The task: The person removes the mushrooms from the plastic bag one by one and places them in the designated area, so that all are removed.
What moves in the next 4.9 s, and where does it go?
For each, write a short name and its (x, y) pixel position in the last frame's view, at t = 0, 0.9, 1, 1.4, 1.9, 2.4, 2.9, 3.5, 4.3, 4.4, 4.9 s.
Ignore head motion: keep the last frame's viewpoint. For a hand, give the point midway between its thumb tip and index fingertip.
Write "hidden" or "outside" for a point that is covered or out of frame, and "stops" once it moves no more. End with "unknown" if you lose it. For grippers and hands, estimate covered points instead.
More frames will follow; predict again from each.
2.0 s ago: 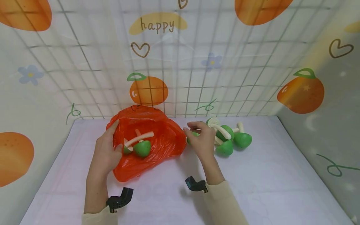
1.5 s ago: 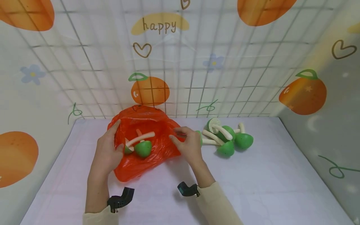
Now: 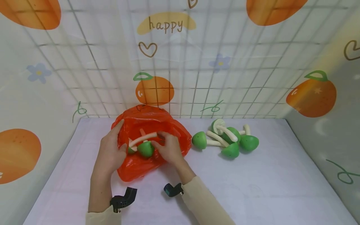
green-capped toy mushroom: (139, 141) (136, 144) (136, 146) (135, 150) (135, 150) (137, 148) (139, 141) (143, 134) (151, 132) (153, 131) (162, 127)
right hand: (166, 136) (159, 138) (158, 140) (155, 146) (156, 149) (159, 146) (163, 141) (169, 137) (179, 132) (181, 131) (194, 127)

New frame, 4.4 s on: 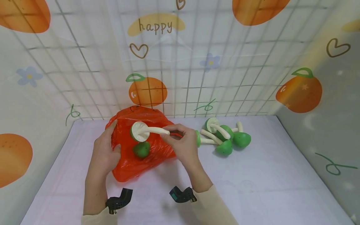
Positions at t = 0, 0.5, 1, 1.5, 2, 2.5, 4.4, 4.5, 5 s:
green-capped toy mushroom: (146, 131) (154, 126) (176, 112) (193, 104) (200, 102) (215, 103) (253, 125) (253, 125) (255, 129)
right hand: (174, 130) (186, 125) (210, 117) (223, 113) (228, 112) (240, 113) (271, 132) (272, 133) (274, 135)

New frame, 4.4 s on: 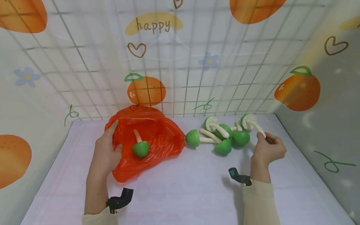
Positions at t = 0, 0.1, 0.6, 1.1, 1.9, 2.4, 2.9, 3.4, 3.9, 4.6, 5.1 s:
green-capped toy mushroom: (251, 124) (252, 124) (253, 127) (252, 128) (252, 133) stops
right hand: (270, 130) (271, 131) (272, 134) (270, 137) (262, 141) (261, 142) (264, 141) (267, 131) (247, 120) (212, 125) (188, 133)

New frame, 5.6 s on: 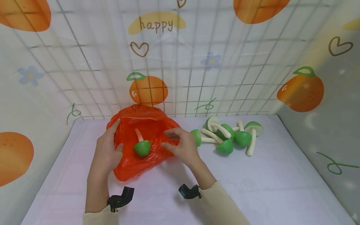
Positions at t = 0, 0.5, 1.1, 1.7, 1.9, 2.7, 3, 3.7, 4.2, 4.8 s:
green-capped toy mushroom: (142, 146) (142, 146) (142, 146) (141, 145) (141, 145) (140, 144) (139, 144) (143, 141) (148, 141) (174, 129)
right hand: (176, 137) (164, 142) (161, 144) (157, 145) (156, 146) (155, 146) (155, 145) (159, 142) (166, 143) (191, 132)

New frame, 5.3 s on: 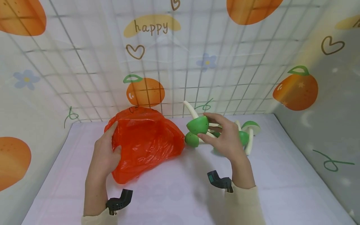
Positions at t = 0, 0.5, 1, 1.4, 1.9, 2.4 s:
green-capped toy mushroom: (196, 121) (205, 126) (207, 133) (207, 137) (206, 140) hidden
right hand: (211, 125) (219, 128) (221, 134) (220, 137) (219, 140) unknown

